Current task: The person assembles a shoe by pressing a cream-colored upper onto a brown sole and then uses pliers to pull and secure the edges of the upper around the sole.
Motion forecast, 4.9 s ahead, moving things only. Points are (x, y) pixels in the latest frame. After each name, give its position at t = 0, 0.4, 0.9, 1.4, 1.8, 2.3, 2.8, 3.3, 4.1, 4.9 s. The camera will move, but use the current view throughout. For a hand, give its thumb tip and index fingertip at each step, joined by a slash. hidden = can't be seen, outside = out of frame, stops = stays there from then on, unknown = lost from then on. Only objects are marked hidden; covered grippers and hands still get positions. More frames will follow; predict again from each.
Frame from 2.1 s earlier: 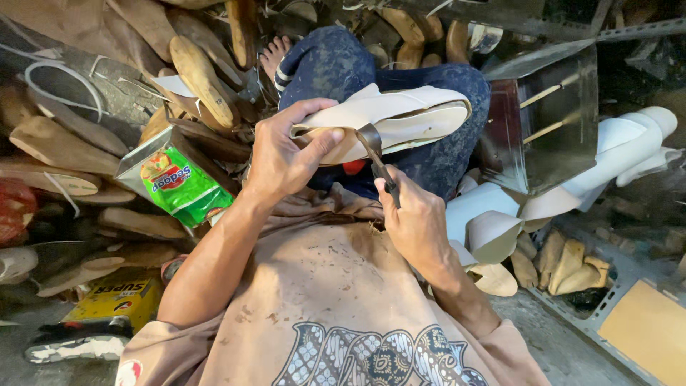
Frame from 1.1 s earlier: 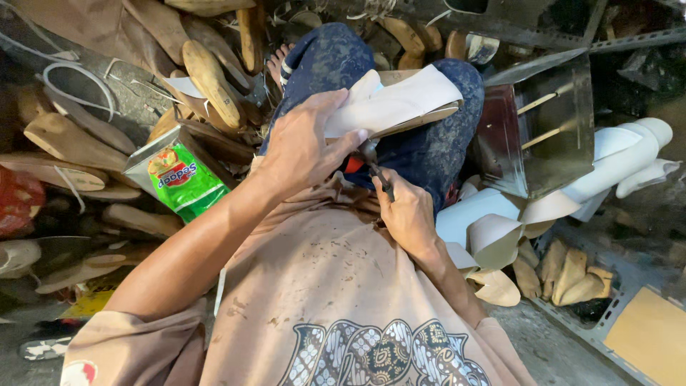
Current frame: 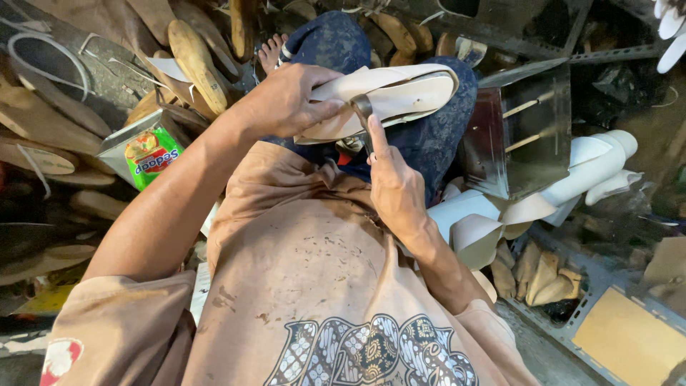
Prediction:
cream shoe on a wooden last: (377, 101) (377, 101) (331, 76) (367, 99) (376, 127) (362, 111) (369, 109) (370, 127) (379, 85) (376, 114)
dark metal pincer pliers: (371, 131) (377, 128) (437, 170) (418, 167) (418, 188) (440, 182) (425, 172) (421, 185) (427, 143) (451, 171)
left hand: (346, 113)/(350, 95) (341, 117)/(350, 96) (445, 100)/(478, 65) (388, 133)/(398, 85) (403, 131)/(414, 108) (392, 151)/(404, 83) (394, 142)/(396, 88) (385, 148)/(405, 107) (407, 122)/(418, 77) (403, 121)/(420, 105)
right hand: (379, 166)/(386, 133) (378, 159)/(383, 128) (420, 198)/(434, 167) (415, 191)/(415, 165) (417, 210)/(421, 187) (436, 208)/(437, 191) (423, 198)/(420, 177) (421, 210)/(424, 194) (428, 154)/(432, 144) (452, 194)/(451, 180)

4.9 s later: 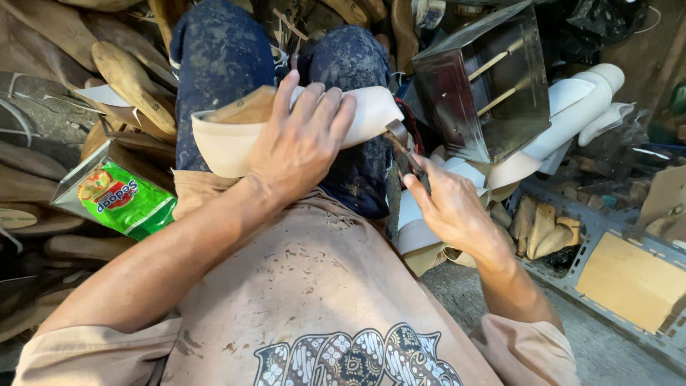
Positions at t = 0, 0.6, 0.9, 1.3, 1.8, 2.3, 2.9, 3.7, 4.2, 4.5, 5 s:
cream shoe on a wooden last: (297, 125) (305, 95) (305, 96) (298, 97) (294, 110) (302, 86) (301, 77) (307, 82) (302, 91) (303, 91) (306, 99)
dark metal pincer pliers: (406, 160) (408, 127) (402, 141) (381, 142) (383, 153) (383, 123) (381, 113) (375, 117) (371, 138) (370, 137) (385, 116)
left hand: (335, 122)/(350, 101) (341, 131)/(358, 75) (343, 134)/(361, 76) (342, 126)/(353, 78) (335, 137)/(348, 88) (345, 118)/(346, 55) (348, 103)/(352, 55) (345, 103)/(356, 50) (364, 109)/(355, 64) (364, 96)/(356, 71) (349, 101)/(358, 65)
right hand: (411, 185)/(410, 168) (406, 148)/(395, 146) (399, 167)/(382, 164) (384, 166)/(387, 139) (384, 181)/(384, 170) (384, 140)/(375, 138) (383, 146)/(383, 154) (373, 136)/(370, 135) (370, 151)/(370, 151) (372, 154)/(366, 154) (382, 147)/(397, 111)

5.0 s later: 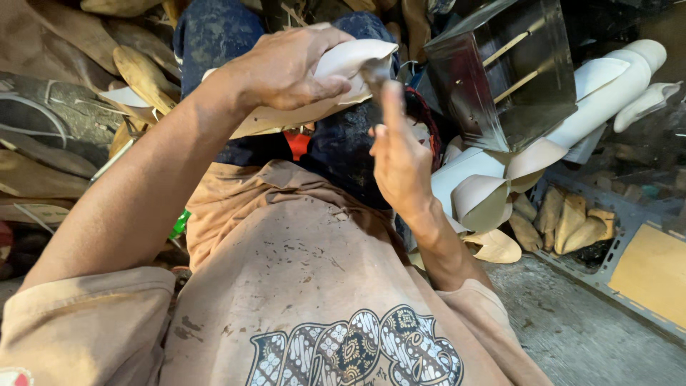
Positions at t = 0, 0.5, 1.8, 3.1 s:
cream shoe on a wooden last: (302, 88) (301, 80) (282, 113) (281, 113)
dark metal pincer pliers: (384, 102) (366, 109) (397, 148) (397, 144)
left hand: (347, 89)/(357, 52) (348, 98)/(345, 60) (228, 94)/(294, 74) (222, 95)/(295, 78)
right hand: (384, 135)/(396, 96) (379, 137)/(390, 100) (393, 158)/(379, 158) (392, 153)/(376, 157)

